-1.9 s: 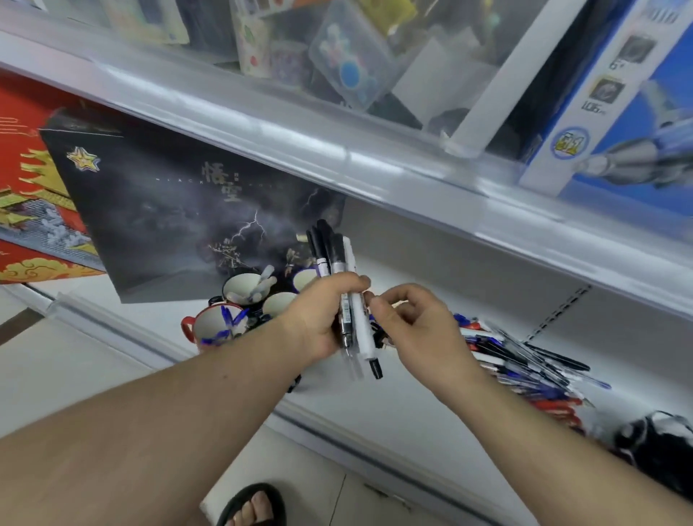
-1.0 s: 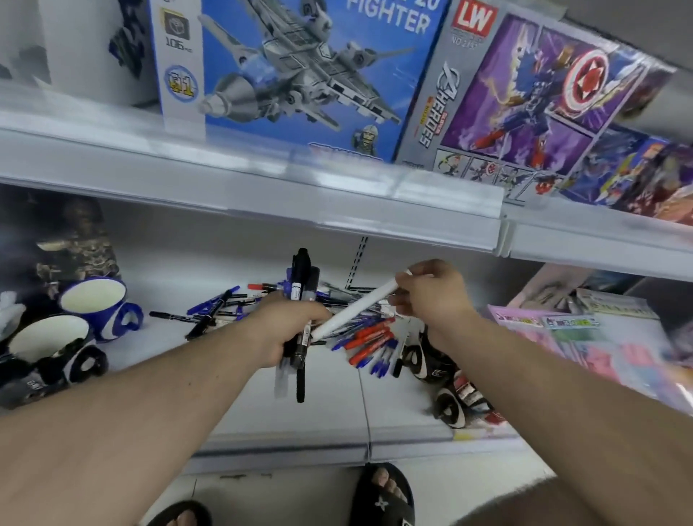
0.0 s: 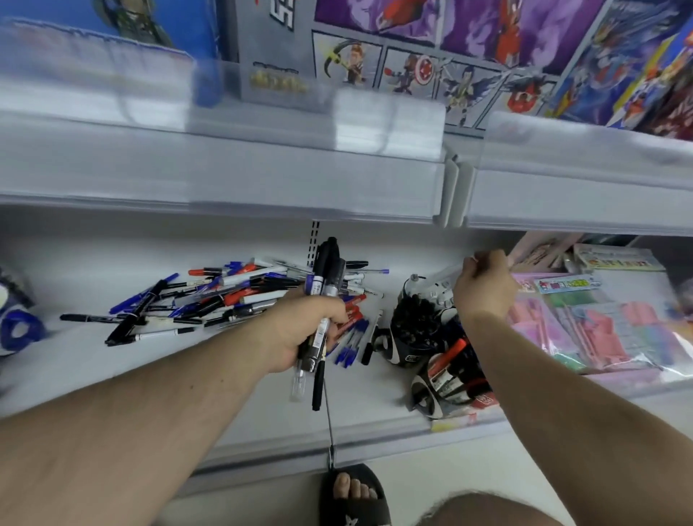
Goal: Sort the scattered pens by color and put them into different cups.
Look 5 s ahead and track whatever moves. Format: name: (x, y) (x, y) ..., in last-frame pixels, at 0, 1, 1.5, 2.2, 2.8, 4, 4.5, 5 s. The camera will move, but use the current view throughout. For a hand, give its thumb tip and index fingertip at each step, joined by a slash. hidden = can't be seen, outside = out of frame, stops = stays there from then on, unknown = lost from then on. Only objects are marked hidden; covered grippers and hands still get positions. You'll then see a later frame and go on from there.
grey and black marker: (325, 312) (329, 322) (267, 333) outside outside hidden hidden hidden
thick black marker: (327, 277) (344, 280) (266, 290) outside outside outside (10, 291) (2, 424)
thin black and cream pen: (322, 363) (323, 367) (241, 390) outside outside outside outside outside
black marker with white label: (316, 285) (328, 289) (253, 297) outside outside outside outside outside
pair of clear tubes with blue caps: (303, 352) (303, 359) (218, 377) outside outside outside outside outside
left hand: (344, 323)/(339, 313) (346, 341)/(354, 317) (299, 300)/(294, 325) outside outside outside outside outside
right hand: (476, 259)/(477, 259) (392, 244)/(388, 257) (287, 297)/(288, 286) (22, 313)/(15, 305) outside outside (64, 238)/(55, 214) (1, 322)/outside

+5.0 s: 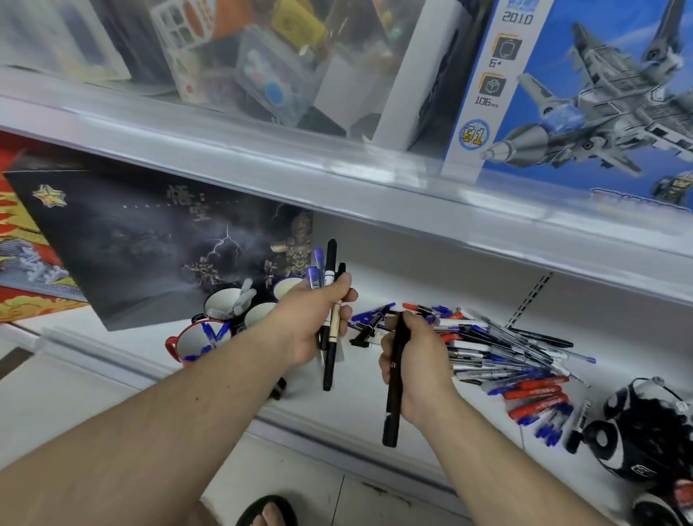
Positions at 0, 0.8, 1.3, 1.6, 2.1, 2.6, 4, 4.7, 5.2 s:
thick black marker: (395, 380) (304, 297) hidden hidden hidden hidden hidden (305, 299) (305, 299)
thin black and cream pen: (334, 328) (236, 311) (261, 311) (264, 310) (292, 299) (270, 300) hidden hidden hidden
black marker with white label: (328, 284) (238, 271) (273, 271) (278, 275) (231, 276) (239, 276) (168, 252) (178, 269) (276, 281)
pair of clear tubes with blue caps: (316, 298) (225, 285) (260, 274) (263, 272) (217, 299) (223, 298) (243, 282) hidden hidden
left hand: (352, 276)/(352, 289) (256, 270)/(257, 273) (293, 277)/(293, 277) (297, 284)/(293, 283) (236, 259)/(248, 260) (243, 265)/(257, 261) (176, 243)/(186, 248) (173, 272)/(186, 257) (276, 295)/(281, 275)
right hand: (401, 317)/(385, 326) (312, 291)/(310, 289) (300, 256)/(294, 266) (300, 267)/(292, 272) (310, 294)/(306, 291) (281, 296)/(279, 307) (271, 273)/(269, 270) (237, 299)/(224, 278) (306, 242)/(289, 254)

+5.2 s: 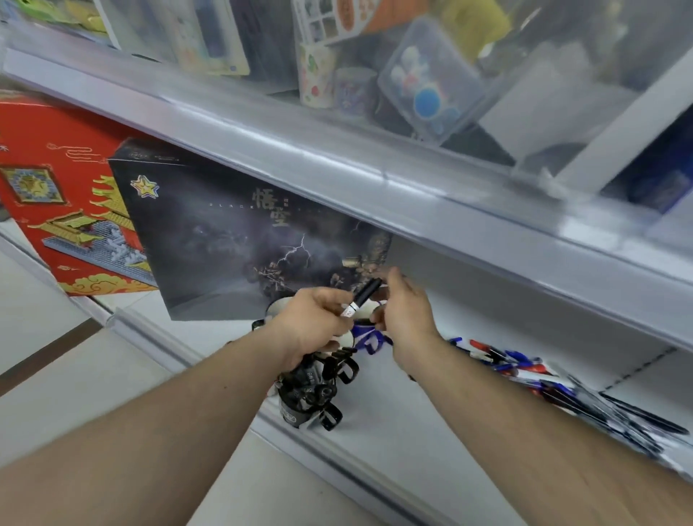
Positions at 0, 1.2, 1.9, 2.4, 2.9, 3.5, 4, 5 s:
black marker with white label: (352, 308) outside outside hidden hidden hidden hidden hidden
thin black pen with pale label: hidden hidden hidden hidden hidden (607, 459) outside outside
red marker: hidden hidden hidden hidden hidden hidden (623, 474) (533, 457)
cluster of clear pens with blue caps: hidden outside outside outside outside (608, 508) (565, 519) (602, 522)
left hand: (350, 324)/(356, 302) outside outside outside (609, 475)/(604, 452) (567, 460)/(559, 437) (543, 489)/(533, 468) (589, 448)/(603, 492)
right hand: (391, 270)/(370, 280) outside outside outside (634, 460)/(635, 485) (581, 444)/(642, 501) (590, 480)/(624, 482) outside/(549, 464)

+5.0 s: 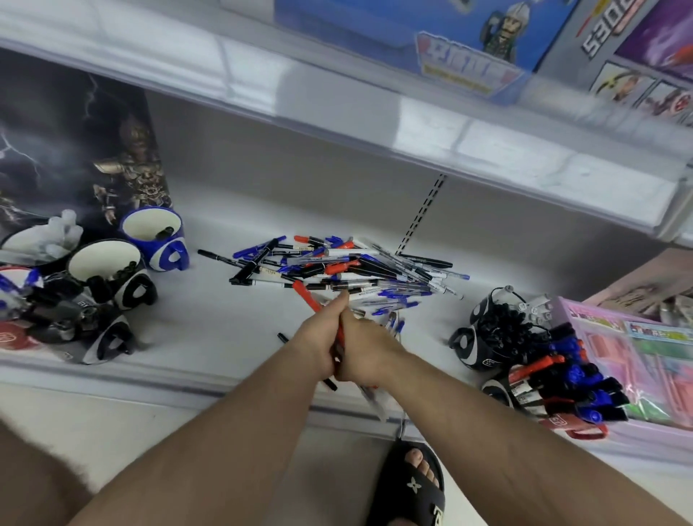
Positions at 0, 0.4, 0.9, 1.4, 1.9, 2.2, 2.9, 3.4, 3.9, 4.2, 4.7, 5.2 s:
red marker: hidden hidden (408, 291) (410, 289) (445, 300) (433, 308) (348, 249) (324, 263) (321, 273) (346, 280) (243, 253) (56, 213)
red marker: hidden (353, 300) (342, 284) (347, 264) (337, 263) (295, 262) (184, 225) (174, 229) (159, 250) (127, 259) outside outside
red marker: (316, 309) (322, 286) (296, 275) (324, 255) (342, 252) (301, 248) (176, 203) (147, 212) (140, 230) (113, 235) outside outside
white marker with black cap: hidden hidden (335, 266) (348, 242) (354, 235) (317, 228) (209, 188) (200, 218) (179, 241) (152, 262) outside outside
bunch of blue ballpoint pens: hidden hidden (363, 279) (364, 268) (385, 269) (358, 271) (281, 236) (260, 248) (241, 252) (252, 242) (157, 255) outside
pair of clear tubes with blue caps: (368, 393) (391, 342) (343, 297) (363, 280) (374, 295) (338, 304) (230, 283) (178, 279) (164, 303) (114, 309) outside outside
left hand: (352, 287)/(366, 316) (355, 270)/(369, 271) (320, 256)/(323, 253) (340, 227)/(343, 229) (364, 223)/(366, 223) (320, 212)/(323, 205) (230, 171)/(228, 160) (203, 217)/(204, 212) (192, 235)/(190, 230) (146, 248)/(150, 224) outside outside
right hand: (336, 370)/(334, 311) (366, 335)/(360, 256) (364, 305)/(369, 295) (376, 248)/(382, 267) (404, 244)/(396, 273) (383, 238)/(371, 279) (262, 273)/(253, 242) (271, 266)/(258, 234) (277, 262)/(260, 235) (305, 255)/(287, 231) (215, 259)/(188, 242) (45, 230)/(39, 223)

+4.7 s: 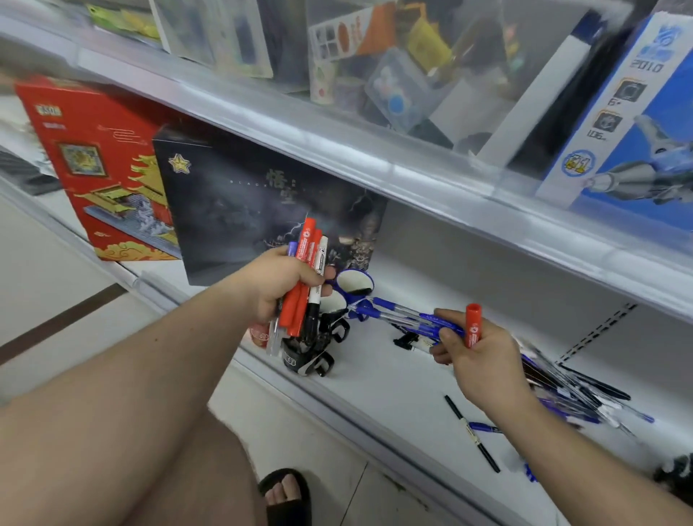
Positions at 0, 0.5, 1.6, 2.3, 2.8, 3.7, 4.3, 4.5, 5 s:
red marker: (472, 334) (342, 273) (312, 293) (384, 280) (427, 285) outside outside outside outside
red marker: (304, 287) (246, 261) (239, 258) (335, 284) (403, 294) outside outside outside outside
red marker: (299, 273) (238, 245) (229, 253) (322, 270) (390, 287) (655, 406) outside outside (686, 458)
white marker with black cap: (316, 289) (257, 256) (251, 258) (348, 284) (415, 283) (669, 432) outside outside outside
bunch of blue ballpoint pens: (412, 319) (302, 284) (287, 304) (287, 304) (287, 304) hidden hidden hidden hidden
pair of clear tubes with blue caps: (281, 302) (226, 273) (219, 280) (308, 302) (384, 326) (621, 460) (665, 495) (671, 497) (655, 478)
left hand: (318, 284)/(326, 264) (262, 257)/(261, 236) (254, 258)/(257, 237) (348, 279)/(366, 264) (419, 286)/(432, 287) outside outside outside outside
right hand: (447, 332)/(434, 315) (334, 281)/(330, 276) (296, 266)/(292, 279) (382, 279)/(370, 266) (415, 294)/(408, 271) outside outside outside outside

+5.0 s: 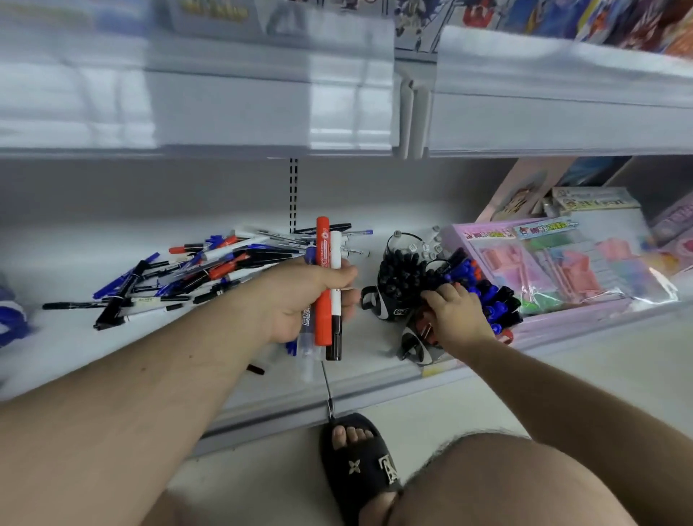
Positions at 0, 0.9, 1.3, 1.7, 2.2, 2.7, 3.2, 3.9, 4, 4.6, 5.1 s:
red marker: (431, 332) hidden hidden hidden (449, 347) (449, 347) hidden hidden hidden hidden hidden
red marker: (323, 281) (299, 246) (323, 270) (328, 298) (299, 241) (413, 246) (462, 318) (432, 308) (432, 308) hidden hidden
white marker with black cap: (336, 295) (321, 252) (337, 259) (347, 290) (321, 231) (412, 229) (468, 300) hidden hidden hidden hidden
pair of clear tubes with blue caps: (309, 317) (320, 291) (266, 263) (261, 273) (256, 261) (309, 304) (327, 304) (336, 315) (335, 315) (293, 263) (185, 270)
left hand: (359, 273)/(355, 273) (332, 213)/(340, 232) (279, 180)/(287, 213) (301, 185)/(294, 226) (265, 186)/(256, 207) (349, 229)/(347, 254) (365, 248)/(356, 274) (379, 264)/(372, 278) (376, 262)/(369, 277) (285, 197)/(295, 209) (138, 187)/(150, 213)
right hand: (428, 313)/(426, 295) (307, 266)/(331, 301) (348, 298)/(375, 317) (338, 329)/(371, 343) (373, 199)/(361, 240) (476, 211)/(470, 220) (494, 280)/(489, 285) (433, 323)/(448, 288) (430, 323)/(447, 287) (308, 246)/(300, 297) (216, 265)/(201, 292)

